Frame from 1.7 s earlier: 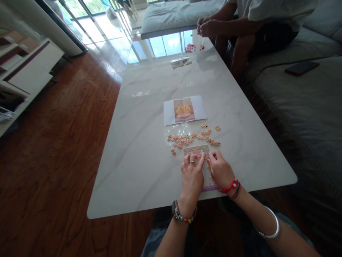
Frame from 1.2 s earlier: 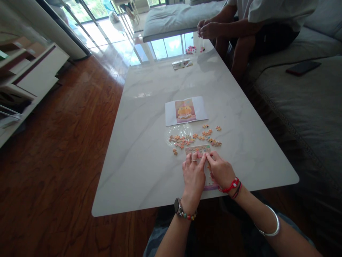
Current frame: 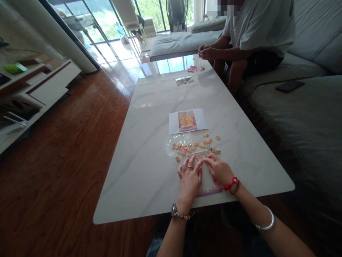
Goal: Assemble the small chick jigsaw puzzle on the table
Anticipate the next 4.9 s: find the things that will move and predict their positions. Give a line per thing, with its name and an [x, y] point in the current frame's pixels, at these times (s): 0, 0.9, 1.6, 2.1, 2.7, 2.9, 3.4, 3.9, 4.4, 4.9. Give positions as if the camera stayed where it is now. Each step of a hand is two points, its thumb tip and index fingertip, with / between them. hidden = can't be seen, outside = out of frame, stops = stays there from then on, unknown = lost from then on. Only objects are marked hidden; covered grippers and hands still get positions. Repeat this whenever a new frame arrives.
small pale pastel jigsaw piece: hidden [208, 150] [194, 161] stops
small orange jigsaw piece: hidden hidden hidden hidden hidden hidden hidden [180, 158] [180, 157] [200, 152]
left hand: [200, 170]/[203, 160] [181, 165]/[183, 166] [191, 169]/[191, 165] [192, 171]/[195, 163] [192, 172]/[195, 163] [191, 174]/[196, 162] [176, 161]/[175, 156] [180, 162]/[180, 159] [179, 161]/[180, 157] [202, 156]/[203, 151]
right hand: [208, 163]/[203, 160] [210, 152]/[209, 150] [198, 163]/[196, 163] [198, 163]/[195, 163] [202, 167]/[197, 161] [201, 168]/[197, 163] [220, 151]/[219, 150] [223, 154]/[223, 153] [223, 151]/[218, 145] [215, 150]/[211, 144]

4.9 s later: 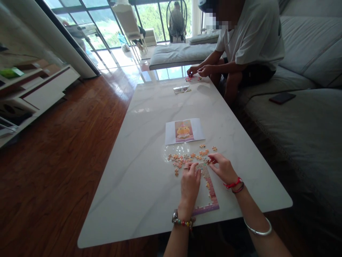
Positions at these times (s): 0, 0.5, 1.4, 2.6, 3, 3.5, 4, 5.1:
small orange and white jigsaw piece: [209, 161] [204, 165] [207, 162] [205, 203] [200, 202] [199, 204] [209, 199] [205, 204]
small orange jigsaw piece: [197, 166] [201, 168] [189, 165] [193, 196] [193, 198] [193, 200] hidden hidden
left hand: [199, 170]/[200, 164] [203, 169]/[204, 165] [190, 168]/[192, 164] [192, 201]/[196, 197] [191, 203]/[195, 199] [192, 205]/[195, 201] [195, 206]/[198, 201] [205, 215]/[209, 211]
right hand: [212, 164]/[208, 157] [207, 168]/[203, 161] [211, 163]/[210, 161] [208, 202]/[205, 203] [202, 201]/[200, 203] [201, 203]/[201, 203] [209, 198]/[205, 199] [220, 174]/[219, 174]

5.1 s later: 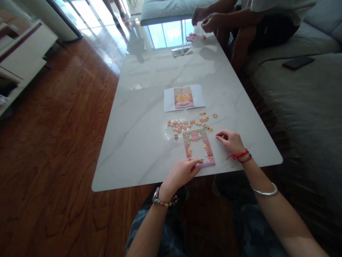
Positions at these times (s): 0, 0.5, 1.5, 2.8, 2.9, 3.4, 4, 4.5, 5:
left hand: [200, 168]/[204, 166] [170, 118]/[170, 116] [165, 128]/[166, 125] [190, 157]/[193, 156] [193, 157]/[196, 155] [197, 159]/[202, 156] [197, 160]/[201, 156] [197, 158]/[200, 155] [200, 160]/[201, 156]
right hand: [217, 137]/[216, 138] [215, 113]/[214, 114] [176, 127]/[177, 127] [200, 157]/[198, 159] [204, 156]/[202, 156] [209, 159]/[205, 159] [206, 159]/[204, 160] stops

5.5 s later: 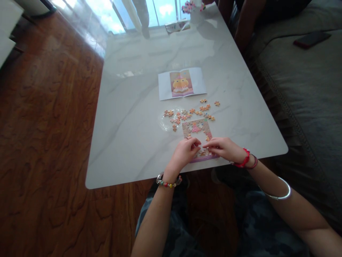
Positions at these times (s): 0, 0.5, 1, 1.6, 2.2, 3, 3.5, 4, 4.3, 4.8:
small orange and white jigsaw piece: [203, 152] [205, 153] [204, 152] [195, 153] stops
left hand: [198, 148]/[201, 147] [198, 148]/[201, 147] [198, 148]/[201, 147] [189, 144]/[191, 142] [189, 151]/[192, 148] stops
right hand: [209, 150]/[205, 151] [209, 152]/[207, 152] [211, 151]/[207, 151] [198, 152]/[195, 154] [196, 153]/[195, 156] [198, 153]/[196, 155] [197, 153]/[197, 156] [199, 151]/[194, 149] [197, 155]/[197, 155] [197, 154]/[196, 156]

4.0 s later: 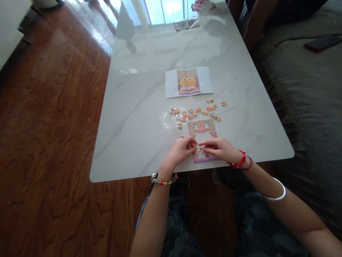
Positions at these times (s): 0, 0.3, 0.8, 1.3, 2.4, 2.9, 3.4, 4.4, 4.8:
left hand: [194, 149]/[198, 146] [195, 149]/[197, 145] [194, 149]/[197, 145] [195, 149]/[198, 146] [197, 154]/[199, 148] [196, 152]/[199, 147] [171, 109]/[171, 110] [169, 113]/[169, 110] [171, 112]/[171, 110]
right hand: [205, 151]/[199, 148] [202, 154]/[202, 155] [202, 153]/[200, 155] [202, 153]/[201, 156] [204, 153]/[201, 155] [204, 153]/[205, 154] [214, 113]/[215, 114] [211, 102]/[208, 103] [212, 99]/[207, 99]

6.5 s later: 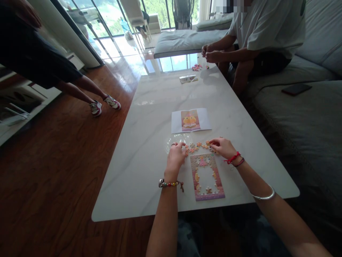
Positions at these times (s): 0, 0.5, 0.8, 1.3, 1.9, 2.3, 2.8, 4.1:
yellow jigsaw piece with dark spot: [208, 143] [214, 137] stops
small peach jigsaw piece: hidden [199, 145] [193, 143] [195, 142] [199, 158] [195, 161] [196, 160] hidden
left hand: [186, 149]/[186, 146] [176, 149]/[176, 145] [179, 147]/[179, 143] [182, 148]/[182, 145] [194, 159]/[195, 156] [193, 163]/[193, 162] [196, 164]/[194, 160] [195, 160]/[194, 158]
right hand: [211, 146]/[209, 145] [217, 134]/[215, 133] [194, 145]/[191, 144] [196, 143]/[197, 144] [204, 159]/[200, 158] [200, 158]/[197, 161] [199, 158]/[198, 161] [220, 147]/[215, 144]

